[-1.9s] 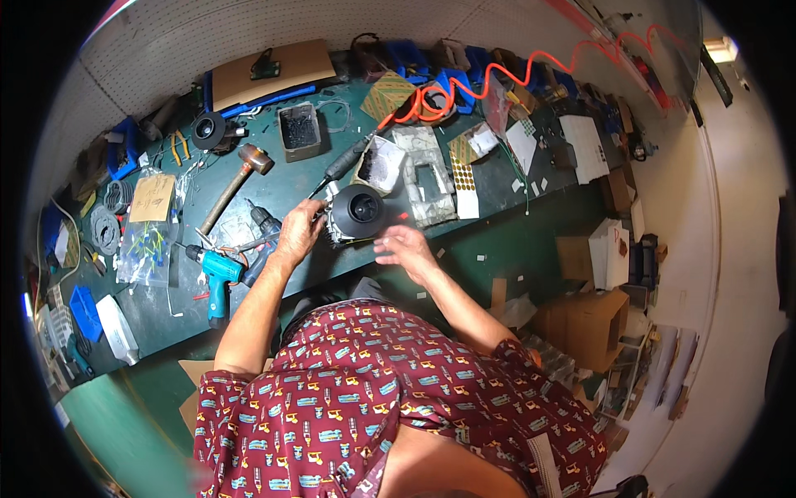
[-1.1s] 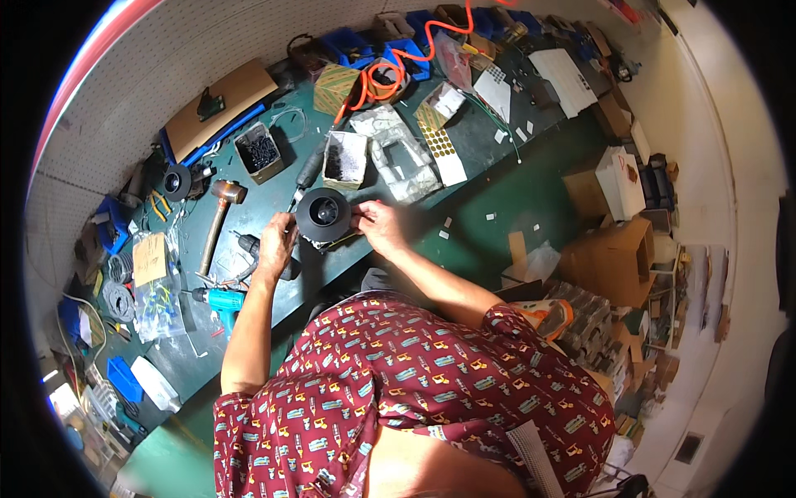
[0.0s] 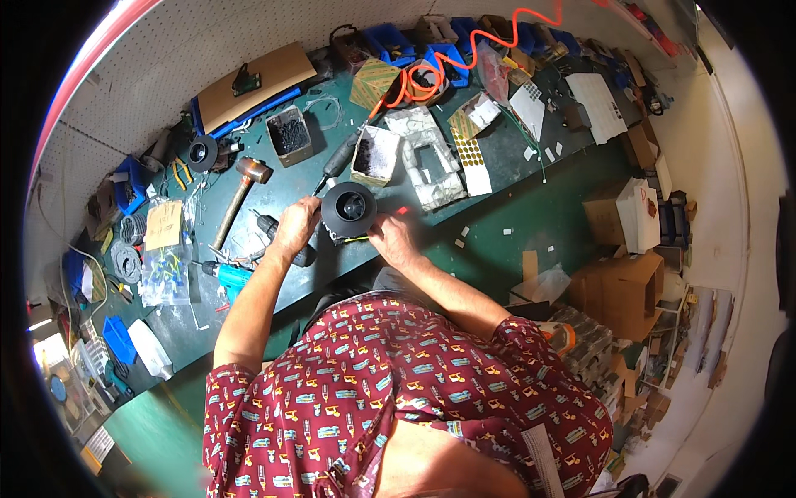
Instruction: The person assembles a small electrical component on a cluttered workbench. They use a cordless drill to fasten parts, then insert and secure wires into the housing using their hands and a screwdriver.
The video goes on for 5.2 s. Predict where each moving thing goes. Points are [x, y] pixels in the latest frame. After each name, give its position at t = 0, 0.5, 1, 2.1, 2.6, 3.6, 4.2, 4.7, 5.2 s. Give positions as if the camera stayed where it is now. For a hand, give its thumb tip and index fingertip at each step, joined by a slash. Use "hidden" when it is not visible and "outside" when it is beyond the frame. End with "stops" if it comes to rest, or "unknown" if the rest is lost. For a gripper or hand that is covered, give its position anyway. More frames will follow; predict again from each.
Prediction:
black round motor housing assembly: [348, 212] [348, 212] [344, 216] [340, 226] [347, 221] [323, 223] [310, 230] stops
teal cordless drill: [231, 278] [231, 278] [231, 278] [231, 278] [231, 280] [211, 262] [259, 168] [277, 171] [298, 182]
left hand: [318, 216]/[319, 208] [330, 249]/[321, 237] [333, 246]/[324, 244] [327, 260]/[321, 253] [264, 294]/[249, 284] [232, 285]/[221, 269] [267, 203]/[262, 181] [280, 206]/[279, 178] [291, 212]/[289, 181]
right hand: [372, 231]/[372, 222] [370, 232]/[372, 222] [371, 236]/[371, 228] [357, 210]/[349, 202] [360, 222]/[348, 201] [347, 221]/[340, 199] [333, 225]/[329, 202] stops

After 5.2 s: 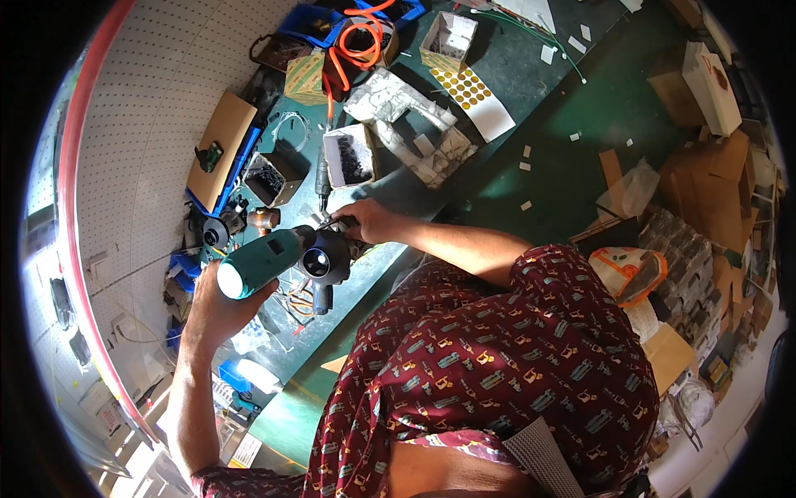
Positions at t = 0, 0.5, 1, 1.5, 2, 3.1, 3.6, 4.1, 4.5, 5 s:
black round motor housing assembly: [327, 254] [332, 245] [340, 222] [340, 220] [334, 225] [326, 230] [325, 230] [327, 237] [350, 230] [383, 211]
teal cordless drill: [261, 260] [229, 280] [267, 335] [266, 322] [273, 304] [306, 321] [298, 311] [308, 318] [236, 340] [254, 341]
left hand: [269, 287]/[257, 259] [253, 299]/[241, 272] [293, 343]/[280, 328] [291, 329]/[278, 308] [288, 316]/[278, 302] [305, 334]/[297, 313] [308, 319]/[294, 303] [311, 323]/[300, 305] [278, 331]/[266, 314] [302, 327]/[290, 309]
right hand: [346, 237]/[332, 216] [350, 231]/[339, 214] [352, 215]/[342, 204] [352, 211]/[342, 200] [349, 214]/[339, 203] [344, 222]/[334, 205] [345, 224]/[333, 208] [348, 225]/[332, 213] [361, 219]/[346, 209] [385, 212]/[366, 194]

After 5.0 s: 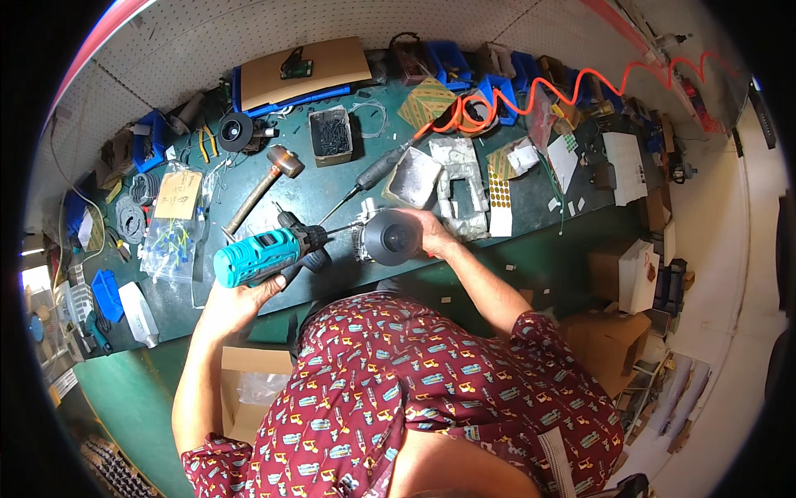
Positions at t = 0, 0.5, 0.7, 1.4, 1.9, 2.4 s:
teal cordless drill: [264, 254] [283, 240] [341, 230] [289, 176] [227, 261] [214, 267]
left hand: [284, 282]/[278, 256] [294, 268]/[290, 244] [314, 244]/[299, 230] [298, 217]/[291, 193] [224, 277]/[212, 256] [356, 194]/[352, 171]

